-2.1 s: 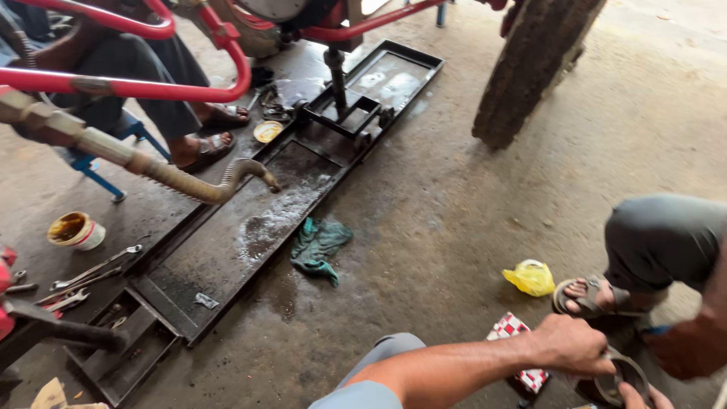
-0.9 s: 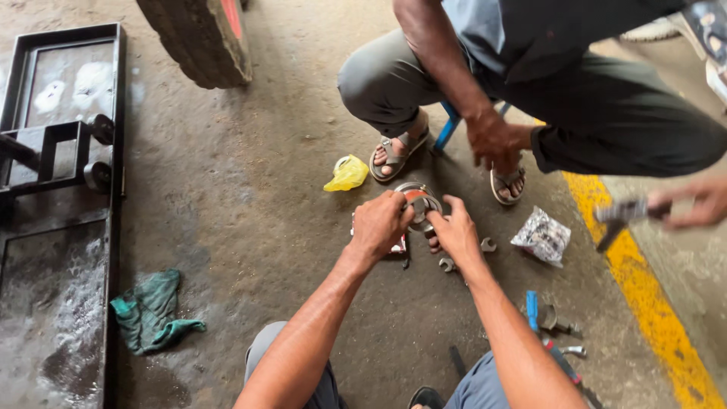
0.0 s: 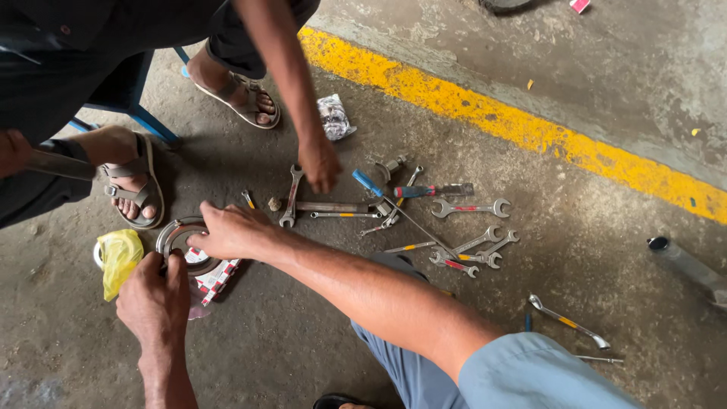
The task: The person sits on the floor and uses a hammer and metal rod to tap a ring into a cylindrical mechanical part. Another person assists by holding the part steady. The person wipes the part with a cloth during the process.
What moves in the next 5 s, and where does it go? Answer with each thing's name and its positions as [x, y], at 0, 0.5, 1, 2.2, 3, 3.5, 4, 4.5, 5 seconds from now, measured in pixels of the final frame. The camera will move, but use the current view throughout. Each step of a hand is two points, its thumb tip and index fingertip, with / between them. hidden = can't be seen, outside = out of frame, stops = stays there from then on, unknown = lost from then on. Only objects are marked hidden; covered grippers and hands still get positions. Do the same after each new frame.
cylindrical metal part with ring: [189, 245] [207, 236] [214, 247] [212, 253] [216, 250] [200, 246] [204, 252] [206, 248] [210, 247]
pale pink cloth: [198, 310] [209, 295] [214, 305] [204, 301] [209, 294] [202, 290] stops
left hand: [176, 254]/[166, 276] [191, 243]/[184, 257] [193, 248]/[181, 248] [185, 256]/[192, 260] [188, 255]/[195, 260] [179, 255]/[181, 254] [179, 257]/[184, 258] [181, 255]/[184, 255] [183, 253]/[188, 253]
right hand: [193, 241]/[215, 221] [207, 231]/[238, 225] [208, 233]/[244, 232] [216, 238]/[236, 233] [223, 234]/[245, 231] [210, 234]/[232, 230] [211, 235]/[239, 235] [210, 234]/[242, 233] [218, 231]/[244, 234]

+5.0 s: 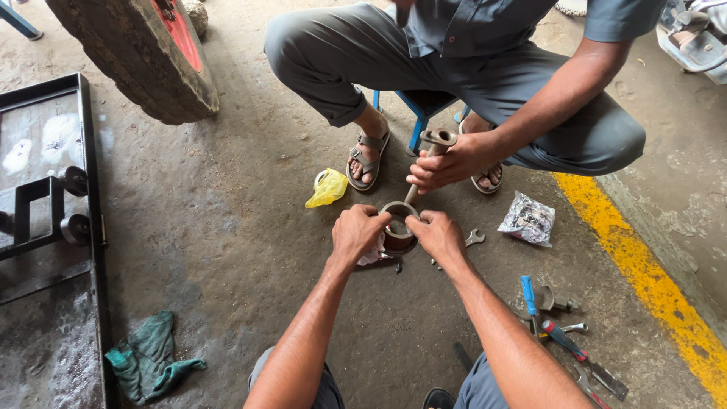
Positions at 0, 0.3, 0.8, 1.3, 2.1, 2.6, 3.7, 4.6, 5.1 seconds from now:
cylindrical metal part with ring: [398, 226] [396, 228] [391, 246] [401, 233] [398, 236] [398, 230] [404, 234] [404, 239] [404, 245]
pale pink cloth: [371, 251] [371, 251] [363, 263] [368, 267] [384, 255] [381, 258] [377, 258] [377, 263] [372, 275]
left hand: [385, 216]/[381, 219] [384, 218]/[379, 219] [384, 228]/[375, 227] [392, 230]/[376, 233] [391, 231]/[377, 221] [385, 228]/[381, 222] [395, 228]/[389, 225] [395, 230]/[389, 227] [393, 238]/[380, 242]
right hand: [410, 219]/[421, 236] [407, 220]/[416, 231] [402, 235]/[411, 244] [411, 223]/[423, 227] [408, 233]/[418, 235] [396, 232]/[405, 255] [418, 227]/[426, 236] [416, 232]/[422, 235] [412, 237]/[423, 236]

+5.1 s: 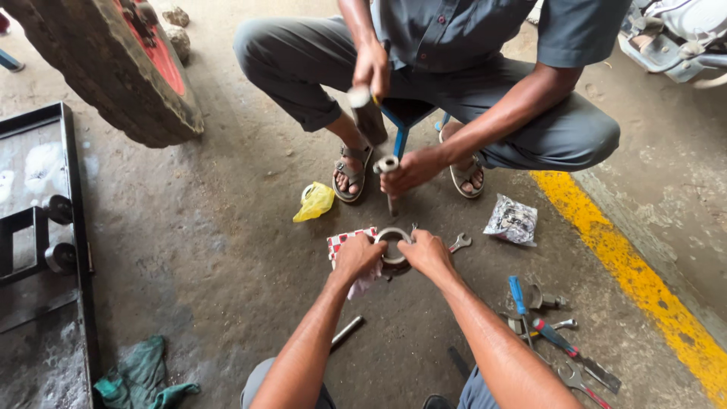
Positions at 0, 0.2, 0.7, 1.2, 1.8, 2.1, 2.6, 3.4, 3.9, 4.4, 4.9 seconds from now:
cylindrical metal part with ring: [393, 249] [390, 240] [387, 235] [391, 216] [393, 236] [394, 231] [392, 232] [391, 228] [396, 239] [395, 229] [391, 228]
pale pink cloth: [363, 281] [366, 270] [366, 262] [375, 260] [374, 263] [372, 259] [371, 262] [373, 257] [371, 265] stops
left hand: [382, 242]/[370, 248] [379, 233]/[373, 238] [377, 228]/[373, 228] [385, 227]/[372, 225] [383, 229]/[378, 228] [384, 224]/[378, 223] [383, 220]/[370, 224] [384, 225]/[373, 228] [385, 231]/[372, 236] stops
right hand: [400, 240]/[411, 240] [399, 233]/[409, 237] [400, 227]/[407, 236] [404, 223]/[417, 230] [407, 232]/[413, 246] [406, 226]/[414, 236] [402, 222]/[415, 228] [402, 223]/[408, 223] [406, 228]/[414, 231] [399, 219]/[415, 221] [402, 226]/[414, 232]

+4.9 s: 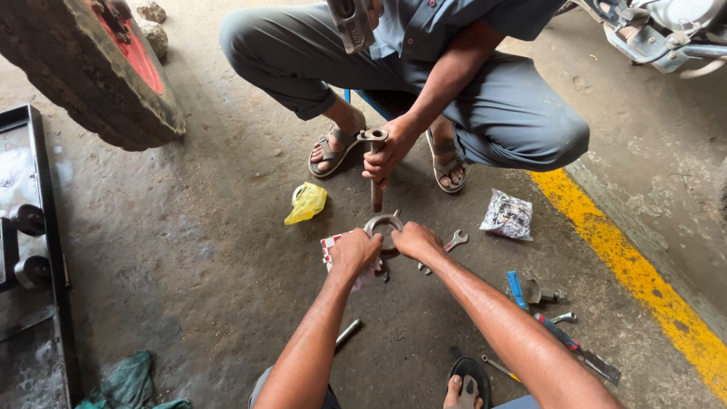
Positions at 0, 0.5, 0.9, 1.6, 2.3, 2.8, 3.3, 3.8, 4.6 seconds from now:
cylindrical metal part with ring: [384, 235] [386, 241] [389, 241] [389, 244] [391, 258] [388, 255] [387, 233] [385, 230] [390, 233]
pale pink cloth: [366, 274] [369, 274] [373, 272] [372, 274] [368, 273] [364, 277] [361, 261] stops
left hand: [376, 235]/[361, 242] [378, 238]/[366, 244] [378, 238]/[369, 246] [377, 239]/[369, 244] [397, 245]/[372, 234] [380, 246]/[367, 248] [377, 227]/[368, 231] [374, 226]/[368, 228] [379, 230]/[366, 240]

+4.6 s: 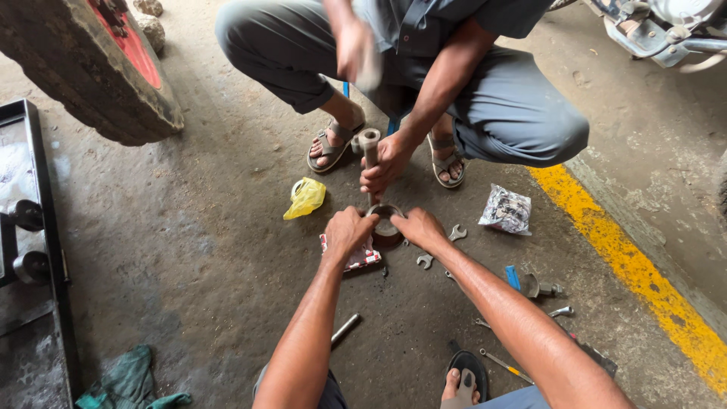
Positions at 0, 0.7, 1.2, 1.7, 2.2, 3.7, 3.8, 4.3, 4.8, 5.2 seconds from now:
cylindrical metal part with ring: [385, 225] [382, 237] [378, 228] [379, 241] [380, 233] [383, 237] [382, 228] [392, 234] stops
pale pink cloth: [359, 253] [347, 265] [351, 265] [353, 267] [357, 265] [364, 268] [366, 259] [379, 226] [362, 233] [386, 250]
left hand: [374, 222]/[361, 231] [370, 225]/[357, 235] [367, 227]/[354, 238] [365, 237]/[355, 242] [372, 233]/[357, 240] [372, 230]/[363, 234] [377, 226]/[363, 231] [372, 207]/[373, 202] [357, 203]/[368, 212] [379, 227]/[385, 223]
right hand: [394, 222]/[404, 234] [386, 225]/[403, 237] [385, 219]/[397, 217] [381, 225]/[391, 216] [391, 228]/[401, 234] [391, 229]/[403, 231] [394, 224]/[405, 228] stops

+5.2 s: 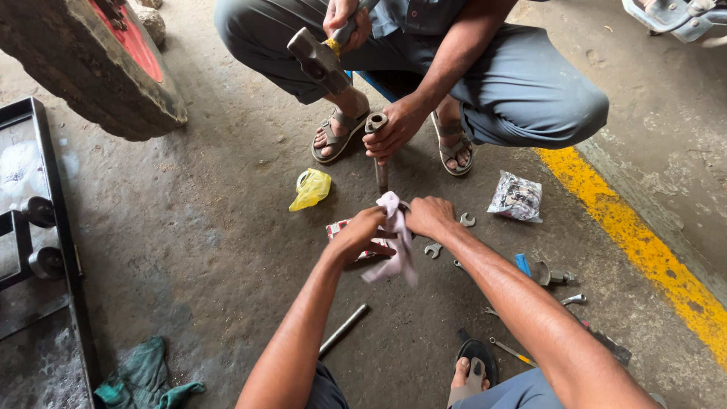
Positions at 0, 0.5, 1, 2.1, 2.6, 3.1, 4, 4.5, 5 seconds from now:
cylindrical metal part with ring: [400, 220] [391, 219] [390, 229] [389, 227] [385, 230] [381, 227] stops
pale pink cloth: [394, 240] [392, 244] [398, 264] [404, 247] [393, 241] [391, 241] [389, 241] [389, 243] [384, 235]
left hand: [386, 217]/[392, 213] [379, 204]/[387, 200] [378, 231]/[373, 230] [379, 224]/[372, 229] [375, 223]/[361, 216] [377, 226]/[365, 231] [370, 228]/[360, 232] stops
right hand: [403, 214]/[418, 215] [401, 220]/[413, 221] [396, 229]/[403, 226] [399, 227]/[410, 235] [399, 230]/[410, 234] [395, 228]/[408, 237] [392, 228]/[404, 235] [393, 228]/[404, 238] [390, 225]/[402, 226]

